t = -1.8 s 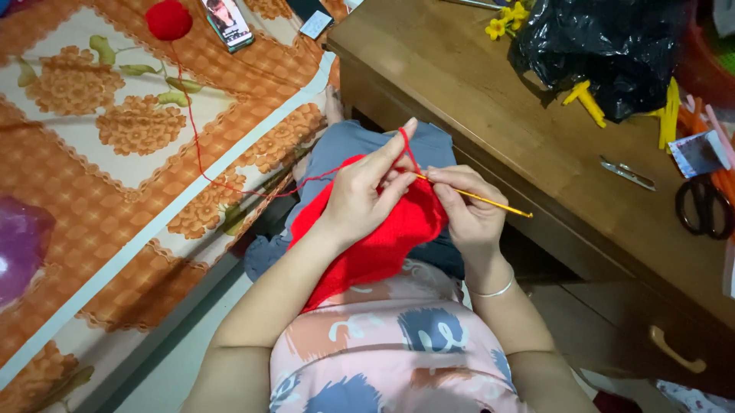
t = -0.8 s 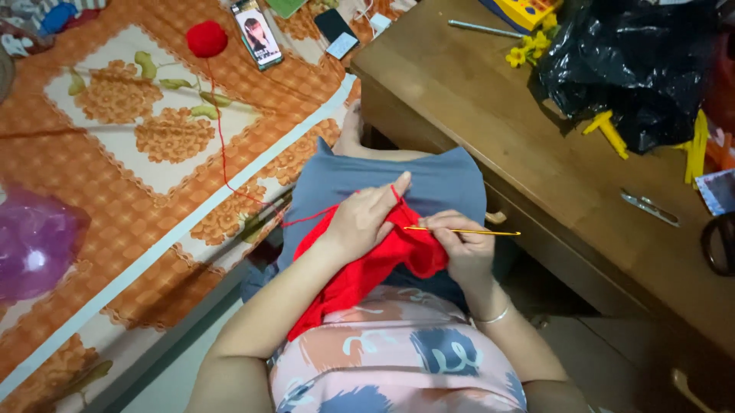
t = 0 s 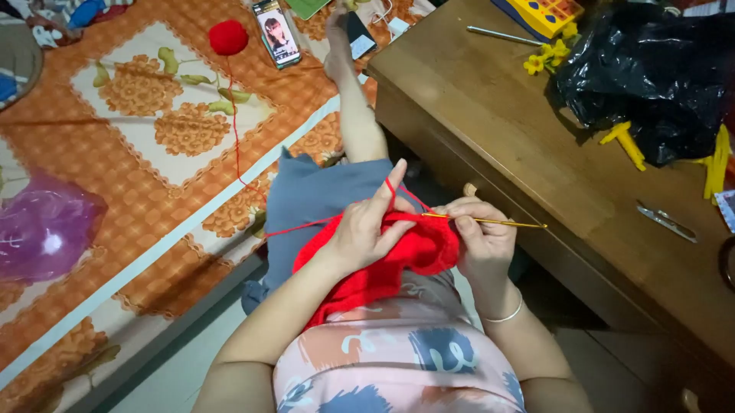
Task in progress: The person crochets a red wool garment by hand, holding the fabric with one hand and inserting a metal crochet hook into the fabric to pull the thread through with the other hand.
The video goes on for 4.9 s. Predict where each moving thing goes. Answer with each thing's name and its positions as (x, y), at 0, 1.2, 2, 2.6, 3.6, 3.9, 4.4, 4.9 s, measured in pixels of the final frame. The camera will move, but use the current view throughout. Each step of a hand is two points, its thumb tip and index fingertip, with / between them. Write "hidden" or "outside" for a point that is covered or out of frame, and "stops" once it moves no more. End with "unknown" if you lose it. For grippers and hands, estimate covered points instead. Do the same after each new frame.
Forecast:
red crocheted garment: (385, 262) (377, 260) (377, 263) (359, 262) (390, 237) (381, 226) (358, 218) (353, 216)
gold metal crochet hook: (485, 220) (460, 215) (448, 230) (435, 177) (449, 214) (456, 212) (423, 181) (409, 178)
left hand: (411, 221)/(399, 163) (419, 211)/(404, 162) (408, 219)/(382, 157) (387, 192)/(383, 158) (395, 203)/(384, 148) (364, 196)/(374, 178) (192, 201)/(161, 169) (331, 209)/(321, 157)
right hand: (456, 216)/(449, 216) (434, 213)/(429, 210) (414, 223)/(413, 223) (399, 203)/(415, 178) (416, 219)/(413, 215) (424, 214)/(424, 209) (390, 193)/(387, 187) (371, 184)/(368, 181)

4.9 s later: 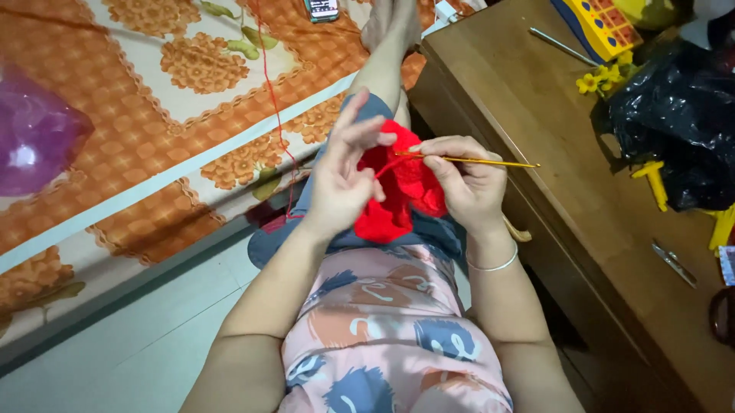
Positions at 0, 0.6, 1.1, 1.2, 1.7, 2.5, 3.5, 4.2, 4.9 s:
red crocheted garment: (396, 187) (397, 193) (403, 193) (412, 197) (408, 231) (409, 235) (417, 234) (420, 234) (427, 229)
gold metal crochet hook: (467, 159) (465, 165) (481, 163) (490, 164) (488, 189) (498, 191) (508, 199) (520, 217) (505, 241)
left hand: (374, 174)/(384, 116) (372, 157)/(378, 141) (379, 165)/(403, 142) (406, 181)/(422, 131) (440, 213)/(465, 141) (427, 211)/(445, 156) (433, 210)/(452, 161) (434, 210)/(457, 164) (438, 196)/(460, 160)
right hand: (424, 157)/(422, 153) (423, 167)/(422, 163) (442, 166)/(441, 164) (456, 166)/(451, 163) (461, 191)/(452, 189) (481, 191)/(471, 191) (490, 199)/(479, 199) (479, 208)/(473, 209) (458, 209)/(453, 202)

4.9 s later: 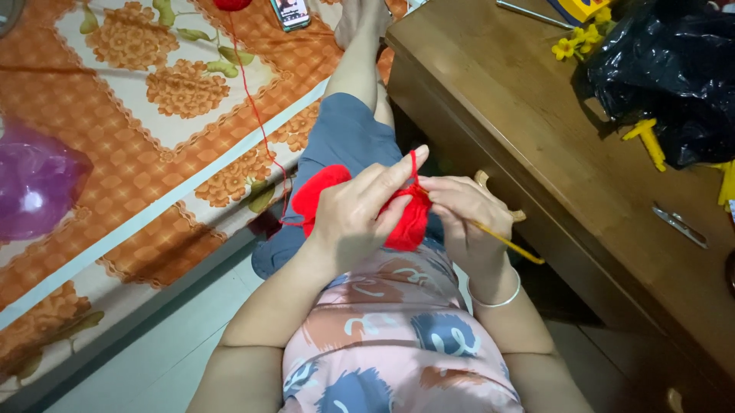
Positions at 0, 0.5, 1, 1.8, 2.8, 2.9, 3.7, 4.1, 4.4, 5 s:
red crocheted garment: (402, 224) (400, 229) (390, 228) (412, 211) (394, 231) (392, 231) (377, 236) (397, 232) (393, 239) (393, 217)
gold metal crochet hook: (480, 227) (454, 222) (495, 220) (465, 175) (485, 206) (489, 207) (495, 195) (473, 206) (473, 209) (470, 177)
left hand: (410, 190)/(423, 152) (424, 193)/(407, 133) (410, 195)/(407, 141) (421, 188)/(419, 162) (417, 203)/(402, 134) (414, 206)/(404, 135) (400, 217)/(410, 155) (414, 206)/(438, 153) (421, 206)/(441, 153) (410, 199)/(415, 145)
right hand: (430, 201)/(426, 195) (426, 193)/(423, 194) (464, 207)/(443, 202) (461, 172)/(451, 156) (444, 200)/(437, 195) (448, 200)/(438, 197) (470, 193)/(451, 198) (459, 209)/(449, 205) (437, 204)/(433, 197) (449, 178)/(444, 167)

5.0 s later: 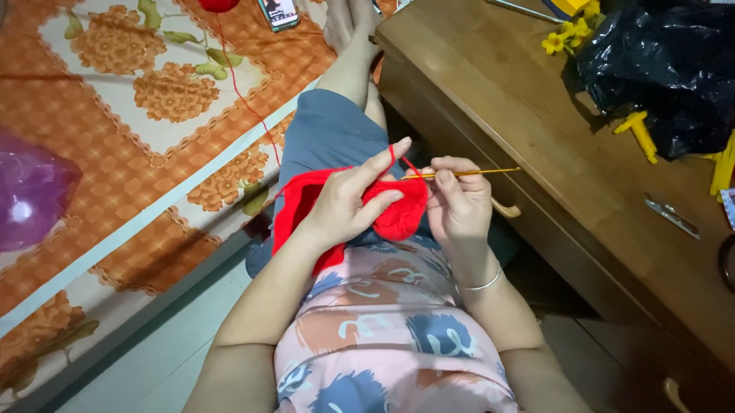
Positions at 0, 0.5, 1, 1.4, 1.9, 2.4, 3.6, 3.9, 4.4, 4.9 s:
red crocheted garment: (385, 216) (379, 230) (379, 230) (387, 226) (378, 238) (379, 235) (390, 233) (386, 237) (381, 241) (371, 244)
gold metal crochet hook: (462, 173) (464, 182) (481, 195) (459, 228) (453, 232) (476, 192) (475, 200) (495, 198) (500, 218) (497, 178)
left hand: (402, 197)/(404, 142) (402, 206)/(404, 149) (398, 203)/(403, 149) (403, 192)/(408, 148) (404, 205)/(402, 146) (397, 197)/(400, 149) (413, 200)/(400, 138) (411, 208)/(410, 148) (406, 213)/(416, 156) (398, 216)/(420, 169)
right hand: (441, 174)/(436, 163) (450, 182)/(443, 172) (451, 187)/(441, 182) (419, 202)/(412, 199) (415, 218)/(426, 205) (459, 190)/(445, 186) (446, 196)/(441, 188) (470, 195)/(450, 184) (462, 205)/(444, 203) (476, 181)/(455, 183)

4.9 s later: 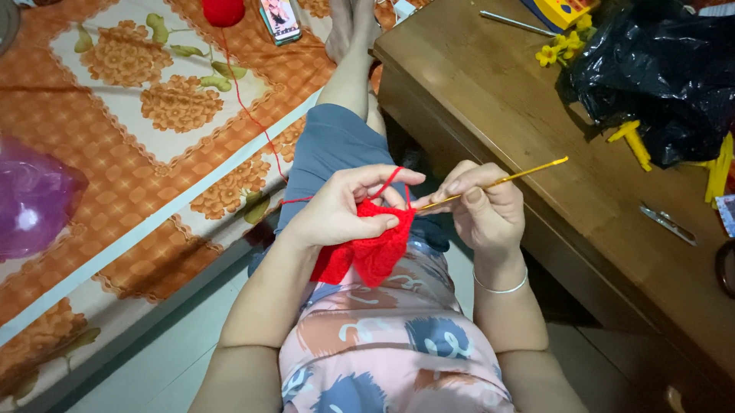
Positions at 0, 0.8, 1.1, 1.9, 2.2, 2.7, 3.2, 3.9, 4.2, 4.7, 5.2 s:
red crocheted garment: (370, 249) (385, 227) (379, 219) (377, 232) (377, 231) (385, 224) (381, 240) (391, 237) (389, 228) (392, 219) (385, 234)
gold metal crochet hook: (491, 184) (463, 197) (454, 181) (470, 191) (473, 196) (451, 229) (461, 244) (462, 201) (468, 193) (450, 176) (472, 203)
left hand: (396, 222)/(417, 176) (407, 199)/(412, 153) (397, 205)/(395, 151) (396, 203)/(398, 152) (394, 202)/(397, 153) (391, 192)/(400, 159) (401, 209)/(397, 156) (405, 203)/(411, 173) (401, 205)/(402, 165) (386, 190)/(391, 165) (406, 205)/(385, 143)
right hand: (470, 186)/(451, 188) (426, 188)/(423, 178) (438, 175)/(431, 166) (449, 186)/(437, 178) (450, 189)/(436, 182) (421, 203)/(409, 202) (420, 220)/(418, 224) (442, 196)/(435, 189) (454, 189)/(446, 180) (450, 177)/(448, 161) (447, 198)/(434, 190)

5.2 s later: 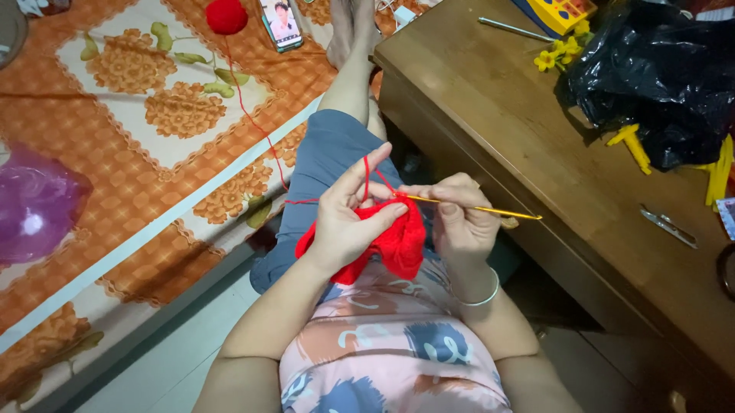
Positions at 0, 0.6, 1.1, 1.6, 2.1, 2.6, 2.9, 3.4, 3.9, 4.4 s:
red crocheted garment: (385, 239) (367, 252) (355, 249) (322, 227) (368, 230) (367, 238) (367, 240) (368, 238) (373, 235) (375, 233)
gold metal crochet hook: (471, 206) (481, 213) (472, 194) (449, 206) (446, 187) (442, 186) (452, 192) (458, 206) (465, 203) (462, 197)
left hand: (406, 209)/(385, 148) (393, 227)/(402, 167) (383, 227)/(406, 174) (394, 215)/(418, 172) (398, 212)/(397, 156) (387, 210)/(382, 153) (387, 211)/(381, 154) (383, 207)/(380, 153) stops
right hand: (446, 202)/(434, 194) (458, 211)/(435, 202) (463, 191)/(443, 193) (429, 206)/(420, 202) (425, 183)/(418, 174) (434, 183)/(424, 174) (441, 188)/(428, 176) (433, 197)/(418, 192) (438, 192)/(425, 191) (448, 189)/(432, 185)

